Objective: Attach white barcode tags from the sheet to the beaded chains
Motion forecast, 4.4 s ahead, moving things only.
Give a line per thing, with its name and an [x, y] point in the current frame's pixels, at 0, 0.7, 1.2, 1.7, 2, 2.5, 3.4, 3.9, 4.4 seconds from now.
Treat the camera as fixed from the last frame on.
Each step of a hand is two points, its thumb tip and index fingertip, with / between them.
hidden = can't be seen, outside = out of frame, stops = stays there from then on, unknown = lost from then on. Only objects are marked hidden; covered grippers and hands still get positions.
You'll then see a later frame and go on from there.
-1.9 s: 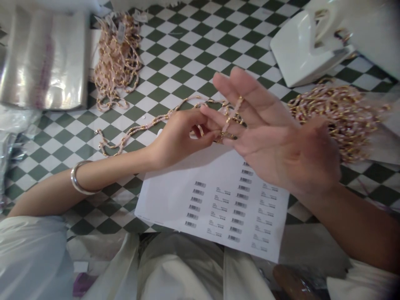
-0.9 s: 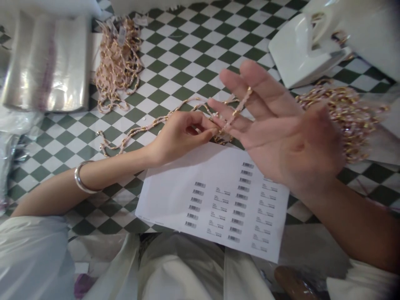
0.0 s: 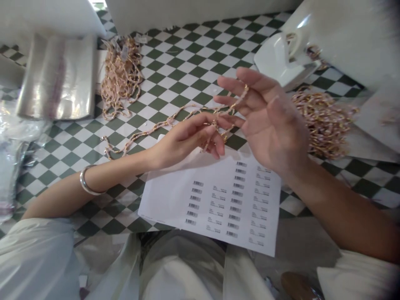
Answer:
pink and gold beaded chain: [225, 115] [211, 115] [212, 93] [186, 126] [184, 122] [189, 126] stops
white barcode label sheet: [211, 193] [211, 193] [214, 179] [212, 165] [211, 165] [211, 167] [212, 168] [216, 164] [216, 165]
left hand: [222, 123]/[229, 128] [218, 111]/[227, 122] [217, 92]/[239, 110] [196, 131]/[198, 122] [195, 127]/[195, 117] [195, 130]/[199, 122] stops
right hand: [264, 99]/[236, 72] [235, 116]/[223, 80] [229, 207]/[207, 195] [199, 171]/[187, 157] [197, 167]/[187, 156] [195, 168]/[190, 155] [192, 157]/[197, 157] [202, 169]/[189, 151] [196, 160]/[194, 155]

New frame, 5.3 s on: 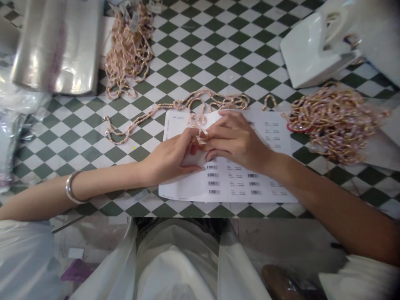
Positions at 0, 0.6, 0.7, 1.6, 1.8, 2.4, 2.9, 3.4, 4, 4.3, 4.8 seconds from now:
pink and gold beaded chain: [200, 132] [201, 131] [201, 131] [199, 131] [197, 129] [214, 98] [199, 86] [226, 106] [232, 120] stops
white barcode tag: hidden hidden hidden [247, 148] [239, 154] [236, 145] [230, 115] [258, 122] [228, 129] [226, 129] [222, 133]
left hand: [200, 168]/[200, 139] [198, 167]/[204, 137] [198, 168]/[204, 137] [197, 167]/[203, 137] [199, 164]/[203, 135] [229, 130]/[223, 106] [229, 111]/[213, 86] [228, 125]/[242, 108] [229, 142]/[241, 119] [225, 144]/[242, 118] [223, 147]/[238, 124]
right hand: [203, 151]/[203, 148] [206, 152]/[209, 154] [207, 153]/[212, 156] [233, 139]/[243, 139] [232, 138]/[235, 139] [234, 129]/[224, 125] [230, 128]/[240, 126] [245, 122]/[247, 129] [231, 125]/[241, 135] [229, 125]/[241, 135] [226, 128]/[241, 137]

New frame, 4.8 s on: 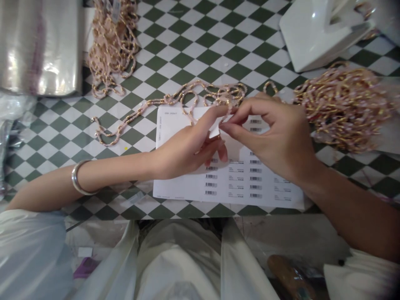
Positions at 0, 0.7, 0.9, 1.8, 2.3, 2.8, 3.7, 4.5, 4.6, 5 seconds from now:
pink and gold beaded chain: [229, 111] [229, 110] [229, 110] [228, 109] [231, 111] [237, 119] [243, 130] [242, 131] [243, 131] [246, 135]
white barcode tag: [217, 127] [224, 133] [218, 133] [218, 122] [220, 125] [223, 130] [228, 140] hidden hidden hidden
left hand: [219, 142]/[233, 115] [214, 143]/[236, 114] [214, 141]/[235, 115] [216, 124]/[238, 109] [211, 124]/[251, 108] [215, 132]/[252, 129] [221, 142]/[267, 137] [223, 141]/[280, 137] [223, 142]/[278, 138] [217, 149]/[268, 142]
right hand: [219, 121]/[236, 130] [220, 123]/[230, 126] [219, 125]/[230, 128] [220, 123]/[225, 125] [223, 125]/[225, 122] [222, 131]/[225, 127] [224, 133]/[230, 134] [228, 133]/[235, 138] [228, 134]/[234, 137] [230, 130]/[234, 139]

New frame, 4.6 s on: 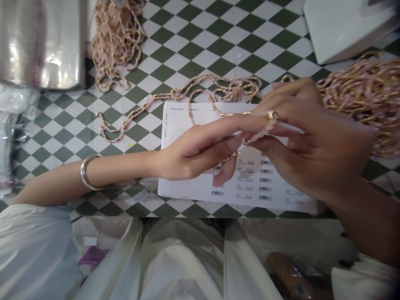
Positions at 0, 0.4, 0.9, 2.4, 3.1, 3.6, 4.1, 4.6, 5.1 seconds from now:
pink and gold beaded chain: [262, 132] [266, 136] [267, 137] [262, 138] [251, 137] [235, 131] [225, 114] [220, 99] [213, 107]
white barcode tag: hidden hidden [242, 148] [238, 146] [232, 143] [231, 142] [238, 127] [239, 122] [238, 122]
left hand: [238, 143]/[307, 141] [230, 150]/[294, 146] [230, 152]/[288, 145] [229, 148]/[278, 146] [226, 149]/[287, 140] [239, 147]/[271, 131] [232, 132]/[276, 95] [226, 110]/[255, 82] [237, 126]/[236, 115]
right hand: [243, 134]/[249, 137] [244, 129]/[248, 140] [241, 132]/[250, 139] [242, 134]/[254, 139] [239, 136]/[246, 138] [232, 142]/[242, 100] [232, 139]/[245, 91] [244, 123]/[265, 87] [243, 121]/[260, 91]

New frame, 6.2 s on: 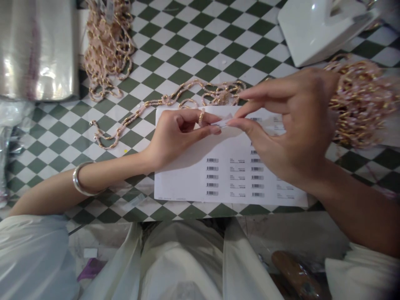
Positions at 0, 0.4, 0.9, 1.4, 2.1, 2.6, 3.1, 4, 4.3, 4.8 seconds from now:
pink and gold beaded chain: [201, 119] [204, 120] [206, 121] [203, 118] [200, 120] [140, 76] [94, 44] hidden hidden hidden
white barcode tag: [223, 122] [222, 123] [221, 123] [224, 123] [221, 135] [223, 150] outside hidden hidden hidden
left hand: [225, 126]/[220, 125] [220, 130]/[223, 129] [219, 131]/[224, 127] [217, 130]/[223, 122] [213, 129]/[202, 126] [224, 144]/[211, 145] outside [145, 109]/[143, 104] [148, 102]/[141, 102] unknown
right hand: [225, 120]/[241, 97] [223, 120]/[240, 106] [221, 118]/[239, 112] [250, 90]/[240, 106] [217, 135]/[229, 136] [223, 142]/[232, 142] [236, 130]/[229, 123] [225, 113]/[220, 113] [224, 113]/[219, 112] [224, 124]/[222, 128]

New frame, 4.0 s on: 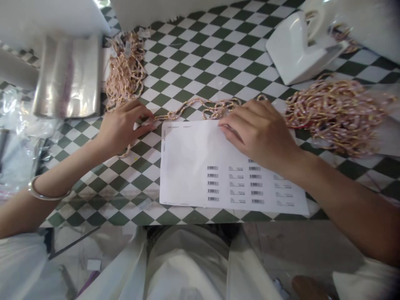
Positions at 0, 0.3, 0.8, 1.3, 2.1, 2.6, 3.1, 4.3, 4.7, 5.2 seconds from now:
pink and gold beaded chain: [154, 119] [153, 121] [199, 159] [198, 134] [197, 111] [230, 130] [232, 119] [230, 124] [228, 131] [222, 115]
left hand: [153, 123]/[152, 119] [155, 117]/[149, 118] [225, 122]/[222, 98] unknown
right hand: [222, 127]/[218, 126] [220, 126]/[217, 125] [219, 137]/[218, 140] [251, 95]/[237, 112] [235, 123]/[227, 142] [235, 127]/[229, 133] [231, 119]/[238, 119] [221, 134]/[222, 130] [217, 133]/[227, 143] [235, 126]/[213, 113]

